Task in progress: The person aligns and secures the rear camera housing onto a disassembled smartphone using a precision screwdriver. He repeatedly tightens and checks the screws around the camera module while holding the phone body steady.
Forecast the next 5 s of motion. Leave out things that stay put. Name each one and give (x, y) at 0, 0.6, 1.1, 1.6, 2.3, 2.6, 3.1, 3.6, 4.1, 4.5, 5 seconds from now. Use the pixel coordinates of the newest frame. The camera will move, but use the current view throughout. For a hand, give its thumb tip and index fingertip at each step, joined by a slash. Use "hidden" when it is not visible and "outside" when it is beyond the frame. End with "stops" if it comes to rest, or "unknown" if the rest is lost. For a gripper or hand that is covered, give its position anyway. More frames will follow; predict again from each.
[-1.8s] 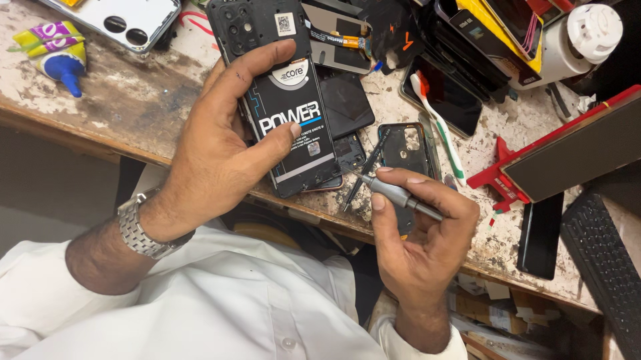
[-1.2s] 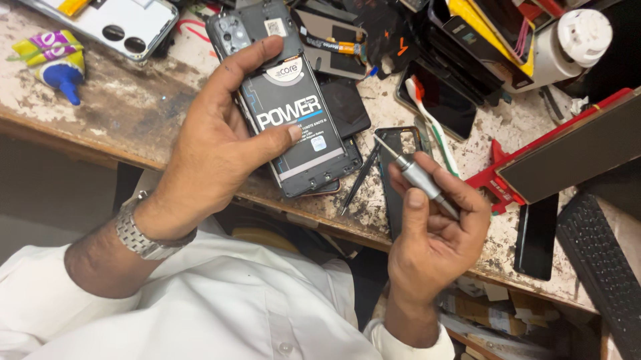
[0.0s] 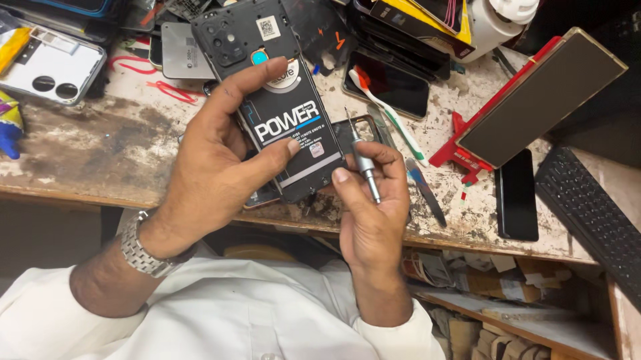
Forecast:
black smartphone with exposed POWER battery: (270, 98) (233, 84) (228, 83) (228, 84) (240, 89) (244, 93) (244, 92) (249, 92) stops
silver precision screwdriver: (365, 163) (387, 180) (350, 190) (346, 186) (335, 179) (343, 177) (341, 175) (342, 173) (351, 165) stops
left hand: (295, 148)/(279, 61) (282, 173)/(243, 62) (269, 172)/(232, 64) (268, 173)/(233, 64) (273, 178)/(248, 70) (277, 182)/(248, 72) (277, 182)/(248, 72) (285, 176)/(252, 69) stops
right hand: (341, 174)/(361, 147) (382, 173)/(379, 150) (352, 199)/(357, 179) (348, 193)/(351, 177) (336, 202)/(327, 176) (346, 182)/(347, 142) (342, 179)/(340, 158) (337, 194)/(334, 168) (344, 160)/(356, 143) (345, 158)/(356, 140) (342, 172)/(348, 151)

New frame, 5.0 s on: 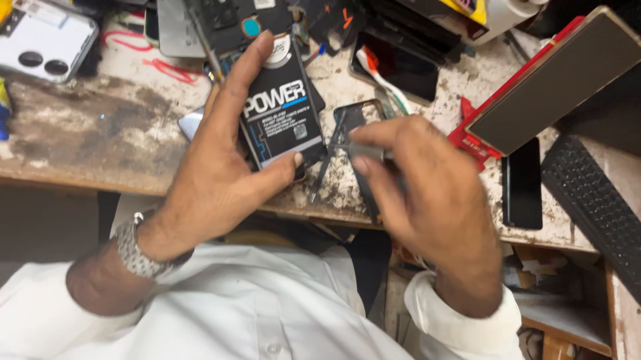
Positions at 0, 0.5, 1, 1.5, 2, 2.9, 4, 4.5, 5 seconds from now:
black smartphone with exposed POWER battery: (260, 68) (262, 63) (265, 73) (260, 72) (276, 86) (292, 107) (295, 107) (263, 74) (265, 77)
silver precision screwdriver: (369, 152) (367, 146) (367, 155) (517, 189) (443, 221) (384, 180) (372, 182) (369, 204) (342, 195)
left hand: (292, 161)/(258, 48) (290, 162)/(257, 43) (293, 160)/(258, 50) (290, 157)/(253, 41) (301, 164)/(276, 60) (317, 162)/(318, 139) (314, 156)/(319, 147) (288, 161)/(291, 86) (286, 164)/(289, 87)
right hand: (354, 158)/(361, 136) (353, 143)/(359, 125) (353, 166)/(353, 146) (510, 179)/(530, 175) (431, 215)/(441, 209) (382, 187)/(406, 183) (368, 189)/(391, 183) (362, 207)/(387, 197) (338, 201)/(355, 193)

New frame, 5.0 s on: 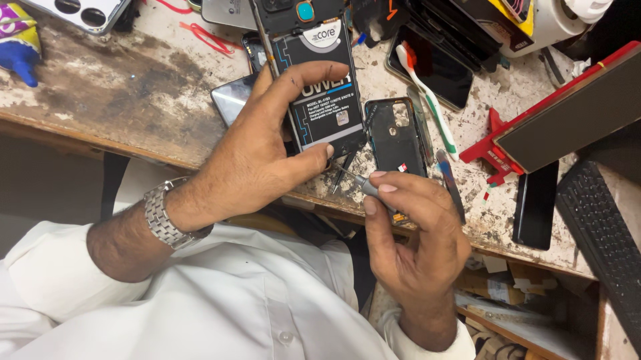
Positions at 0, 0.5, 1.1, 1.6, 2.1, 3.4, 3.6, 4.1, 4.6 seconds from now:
black smartphone with exposed POWER battery: (314, 58) (320, 65) (323, 62) (335, 67) (330, 58) (327, 70) (328, 72) (328, 68) (308, 78)
silver precision screwdriver: (375, 191) (364, 185) (373, 182) (389, 176) (383, 179) (378, 183) (374, 181) (373, 180) (473, 128)
left hand: (320, 151)/(337, 73) (321, 156)/(347, 78) (332, 152)/(353, 68) (338, 152)/(363, 71) (333, 151)/(355, 67) (328, 158)/(352, 75) (329, 156)/(354, 75) (333, 157)/(354, 74) (310, 133)/(325, 87)
right hand: (368, 196)/(391, 190) (353, 188)/(372, 179) (375, 199)/(369, 169) (380, 185)/(389, 147) (379, 174)/(381, 155) (375, 196)/(381, 172) (368, 186)/(378, 158) (366, 189)/(375, 166) (461, 123)/(470, 114)

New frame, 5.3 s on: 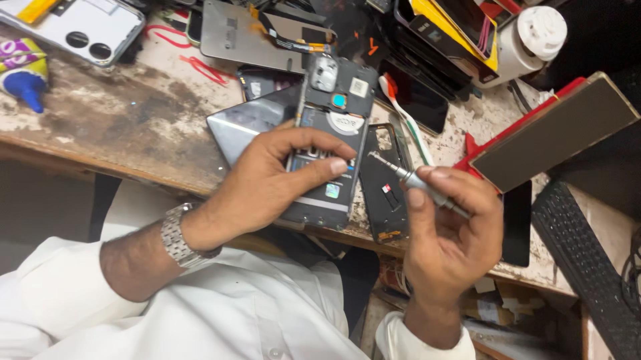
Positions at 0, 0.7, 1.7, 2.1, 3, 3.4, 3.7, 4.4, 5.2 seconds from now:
black smartphone with exposed POWER battery: (329, 140) (327, 136) (326, 137) (308, 111) (306, 106) (311, 106) (308, 102) (312, 106) (295, 101)
silver precision screwdriver: (420, 184) (391, 194) (385, 194) (395, 202) (344, 213) (338, 210) (339, 213) (341, 208) (327, 202)
left hand: (340, 167)/(347, 155) (338, 162)/(342, 157) (333, 165)/(338, 158) (303, 155)/(326, 108) (297, 164)/(324, 98) (299, 163)/(327, 98) (302, 163)/(327, 94) (297, 166)/(325, 100) (296, 154)/(317, 84)
right hand: (416, 189)/(435, 184) (383, 200)/(409, 193) (377, 199)/(400, 194) (389, 210)/(416, 196) (342, 217)/(353, 208) (332, 223)/(336, 192) (331, 225)/(328, 190) (340, 216)/(337, 182) (317, 208)/(323, 172)

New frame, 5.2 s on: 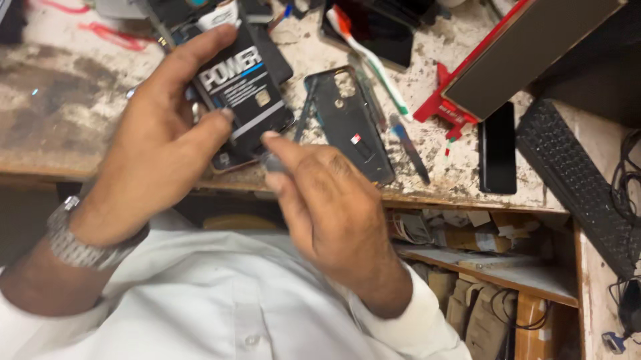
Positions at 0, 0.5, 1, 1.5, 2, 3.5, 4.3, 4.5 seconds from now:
black smartphone with exposed POWER battery: (215, 52) (220, 52) (238, 87) (254, 123) (288, 160) (278, 163) (273, 168) (274, 169)
silver precision screwdriver: (273, 164) (276, 171) (416, 183) (408, 185) (371, 175) (380, 179) (353, 173) (350, 173)
left hand: (234, 116)/(236, 25) (230, 123)/(234, 39) (247, 125)/(222, 44) (267, 149)/(263, 92) (300, 163)/(316, 143) (269, 133)/(256, 61) (271, 138)/(267, 101) (274, 144)/(271, 105)
right hand: (265, 173)/(259, 131) (276, 182)/(273, 142) (409, 182)/(418, 174) (401, 184)/(410, 173) (376, 180)/(398, 172) (380, 183)/(406, 175) (355, 180)/(368, 176) (346, 180)/(357, 175)

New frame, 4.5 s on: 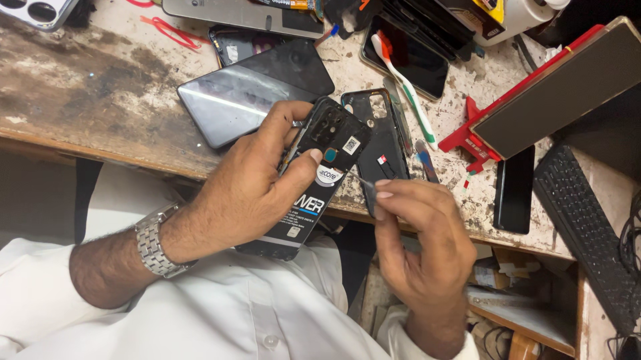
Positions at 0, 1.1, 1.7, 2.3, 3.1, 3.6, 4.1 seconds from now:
black smartphone with exposed POWER battery: (309, 180) (302, 179) (305, 180) (311, 186) (305, 204) (305, 197) (322, 195)
silver precision screwdriver: (383, 195) (381, 185) (379, 182) (453, 185) (401, 170) (439, 163) (407, 169)
left hand: (313, 156)/(315, 118) (309, 152)/(311, 115) (307, 149)/(308, 107) (312, 158)/(317, 119) (318, 184)/(321, 148) (320, 169)/(326, 135) (331, 199)/(334, 157)
right hand: (377, 201)/(391, 198) (383, 186)/(394, 164) (380, 187)/(390, 160) (453, 172)/(456, 149) (361, 159)/(360, 156) (400, 147)/(398, 135) (364, 171)/(364, 156)

